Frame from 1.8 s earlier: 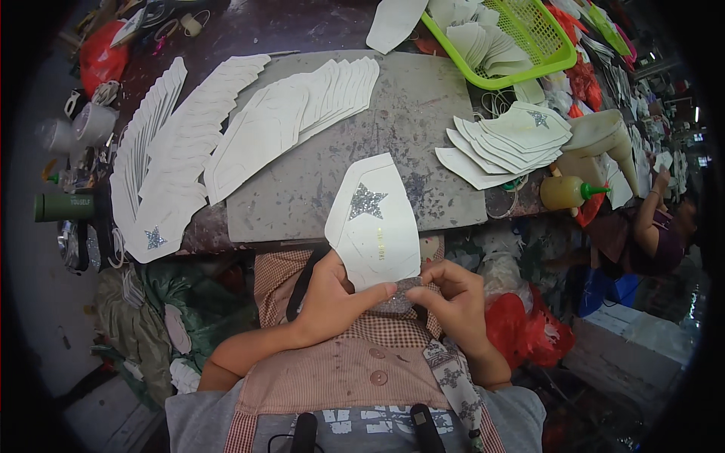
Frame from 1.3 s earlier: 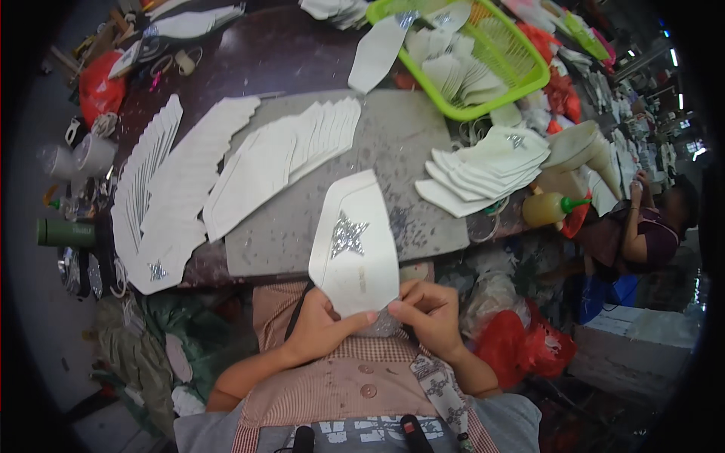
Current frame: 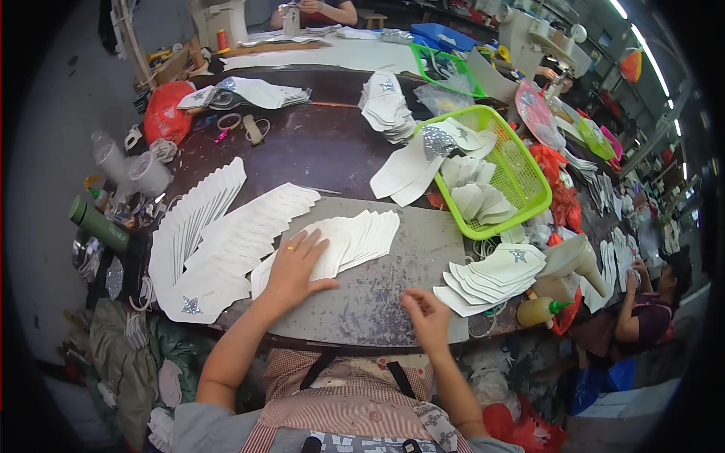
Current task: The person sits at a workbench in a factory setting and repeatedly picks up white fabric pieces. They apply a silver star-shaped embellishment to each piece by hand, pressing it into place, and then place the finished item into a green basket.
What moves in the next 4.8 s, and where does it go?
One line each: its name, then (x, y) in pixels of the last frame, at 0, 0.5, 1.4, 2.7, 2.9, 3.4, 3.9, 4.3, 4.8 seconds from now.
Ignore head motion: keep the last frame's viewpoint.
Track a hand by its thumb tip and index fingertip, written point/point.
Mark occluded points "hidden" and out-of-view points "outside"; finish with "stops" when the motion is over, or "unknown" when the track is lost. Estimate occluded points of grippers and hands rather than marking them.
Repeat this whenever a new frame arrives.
plain white shoe panel: (281, 267) (323, 315) (308, 314) (308, 314) (308, 314) (308, 314) (305, 311) (344, 351) (344, 362)
silver glitter heel piece: hidden hidden (476, 239) (372, 302) (375, 315) (365, 336) (401, 363) (379, 370) (375, 378)
left hand: (331, 280)/(322, 239) (349, 352)/(357, 305) (224, 416)/(227, 406) (366, 308)/(367, 287) (368, 317)/(365, 304) (366, 351)/(362, 335) (365, 321)/(369, 306) (368, 356)/(371, 326) (369, 367)/(371, 329)
right hand: (408, 300)/(409, 290) (491, 183)/(490, 169) (495, 265)/(496, 258) (380, 357)/(390, 336) (384, 334)/(395, 319) (388, 337)/(383, 334) (423, 355)/(419, 351) (390, 361)/(387, 341) (391, 365)/(385, 352)

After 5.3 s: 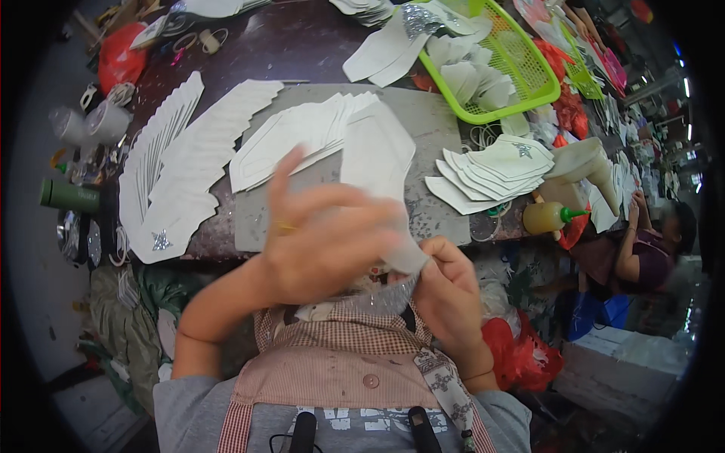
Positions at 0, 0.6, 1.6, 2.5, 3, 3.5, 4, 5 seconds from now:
plain white shoe panel: (377, 176) (382, 218) (387, 231) (376, 235) (352, 336) hidden hidden hidden
silver glitter heel piece: (383, 297) (364, 279) (375, 293) (382, 294) (380, 327) (346, 261) (369, 279) (366, 322)
white shoe panel with silver star: (517, 153) (517, 153) (517, 153) (517, 153) (517, 153) (524, 154) (538, 154) (410, 264)
left hand: (376, 244)/(387, 225) (367, 295)/(369, 287) (373, 287)/(359, 301) (374, 278)/(377, 270) (384, 372)/(399, 285) (323, 263)/(328, 262) (340, 274)/(350, 268) (366, 314)/(365, 305)
right hand: (424, 266)/(413, 260) (387, 295)/(385, 288) (386, 297)/(380, 286) (396, 295)/(389, 284) (424, 302)/(421, 278) (489, 156)/(482, 143) (506, 154)/(504, 154) (385, 301)/(387, 293)

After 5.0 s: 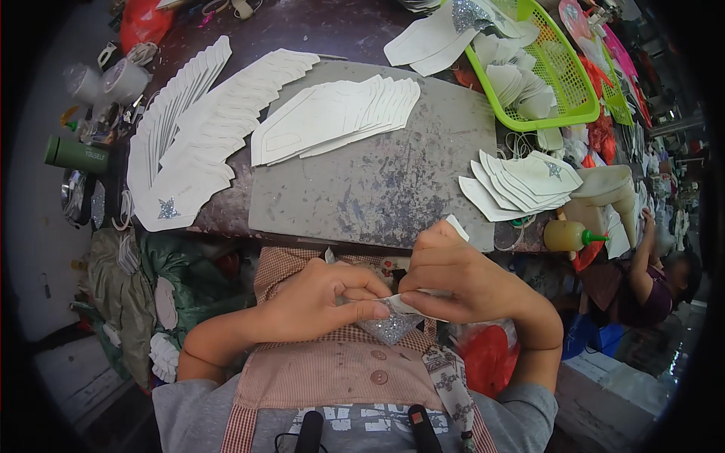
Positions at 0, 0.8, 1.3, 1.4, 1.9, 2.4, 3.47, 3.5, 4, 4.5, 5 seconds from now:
plain white shoe panel: hidden hidden hidden hidden hidden hidden (436, 26) (436, 26) (400, 28) (434, 52) (415, 36)
silver glitter heel piece: (389, 325) (412, 264) (412, 287) (412, 287) (401, 293) (384, 301) (488, 10) (488, 10) (473, 10) (476, 17) (466, 14)
white shoe panel with silver star: (436, 266) (364, 197) (376, 226) (376, 226) (367, 221) (361, 211) (517, 10) (517, 10) (508, 12) (518, 28) (514, 27)
left hand: (386, 315)/(384, 304) (369, 281)/(370, 264) (373, 300)/(372, 271) (374, 302)/(372, 271) (386, 295)/(382, 259) (378, 290)/(376, 260) (309, 132)/(290, 76) (309, 132)/(293, 77) (477, 43)/outside (481, 33)/outside (498, 56)/(497, 48)
right hand: (408, 304)/(412, 295) (407, 281)/(409, 258) (398, 302)/(404, 286) (399, 300)/(403, 285) (385, 308)/(387, 295) (399, 289)/(398, 288) (513, 27)/(514, 26) (515, 27)/(518, 23) unknown

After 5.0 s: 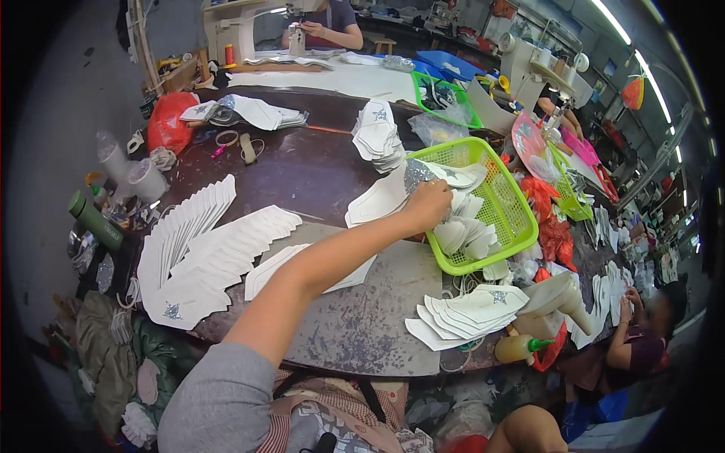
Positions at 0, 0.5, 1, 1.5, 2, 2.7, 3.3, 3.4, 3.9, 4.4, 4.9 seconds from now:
silver glitter heel piece: hidden (374, 344) (352, 351) (366, 352) (349, 371) (350, 375) (334, 398) (331, 397) (329, 399) (353, 391) (331, 391)
plain white shoe panel: (272, 270) (272, 270) (272, 270) (272, 270) (277, 272) (275, 271) (302, 378) (302, 380) (301, 384) (355, 327) (354, 344)
left hand: (447, 211)/(446, 203) (352, 364)/(365, 344) (344, 351)/(353, 349) (340, 311)/(339, 291) (335, 264)/(331, 247) (330, 262)/(328, 250) (323, 377)/(324, 371) (324, 380)/(323, 372) (326, 386)/(324, 378) (339, 357)/(333, 345) (337, 401)/(338, 400)
right hand: outside (381, 342)/(390, 321) (362, 362)/(367, 353) (378, 341)/(376, 336) (373, 366)/(373, 359) (376, 370)/(377, 363) (346, 390)/(346, 363) (344, 392)/(342, 369) (345, 390)/(340, 377) (388, 378)/(380, 372) (352, 403)/(351, 399)

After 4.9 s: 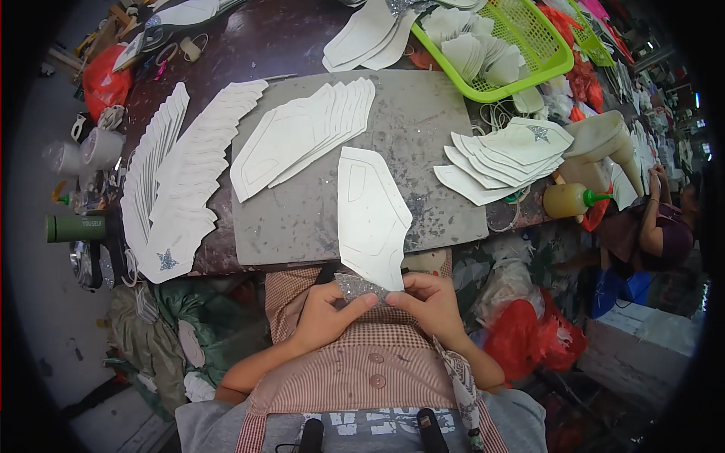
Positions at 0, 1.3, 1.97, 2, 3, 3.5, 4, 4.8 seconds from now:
silver glitter heel piece: (360, 288) (369, 300) (327, 330) (325, 315) (347, 345) (347, 355) (363, 293) (384, 303)
plain white shoe panel: (372, 217) (382, 225) (301, 335) (295, 319) hidden hidden hidden hidden
white shoe panel with silver star: (531, 138) (531, 138) (531, 138) (531, 138) (397, 275) (392, 284) (331, 215) (338, 248)
left hand: (371, 300)/(372, 297) (368, 282)/(370, 292) (354, 353)/(340, 265) (340, 337)/(313, 244) (363, 322)/(358, 264) (364, 332)/(367, 315) (343, 289)/(345, 272) (368, 322)/(358, 278)
right hand: (390, 298)/(387, 292) (385, 297)/(380, 280) (485, 194)/(472, 183) (498, 151)/(485, 139) (384, 304)/(375, 292) (386, 313)/(378, 303) (437, 264)/(452, 222) (383, 313)/(386, 291)

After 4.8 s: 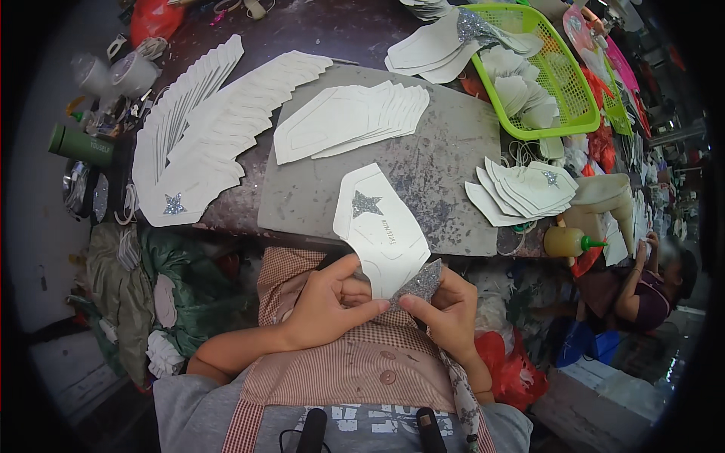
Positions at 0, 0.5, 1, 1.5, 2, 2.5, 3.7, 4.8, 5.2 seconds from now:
silver glitter heel piece: (419, 285) (411, 296) (409, 299) (475, 196) (488, 32) (490, 23) (490, 23) (483, 26) (478, 22)
plain white shoe panel: hidden hidden hidden (403, 190) (436, 35) (434, 26) (434, 26) (414, 30) (418, 48)
white shoe panel with silver star: (379, 229) (369, 222) (377, 220) (443, 96) (525, 39) (530, 36) (530, 36) (519, 32) (519, 34)
plain white shoe panel: (315, 122) (315, 122) (315, 122) (315, 122) (315, 122) (326, 123) (335, 184) stops
silver glitter heel piece: hidden hidden hidden hidden hidden hidden (382, 218) (429, 194) (436, 195)
left hand: (385, 307)/(381, 264) (393, 295)/(392, 267) (391, 298)/(389, 267) (378, 225)/(342, 106) (311, 130)/(279, 87) (364, 139)/(348, 87) (387, 212)/(394, 196) (487, 48)/(490, 12) (484, 31)/outside
right hand: (401, 301)/(407, 281) (392, 311)/(399, 299) (411, 290)/(410, 292) (450, 176)/(453, 176) (503, 37)/(499, 37) (422, 199)/(428, 182) (400, 230)/(411, 221) (436, 208)/(434, 193) (450, 208)/(450, 189)

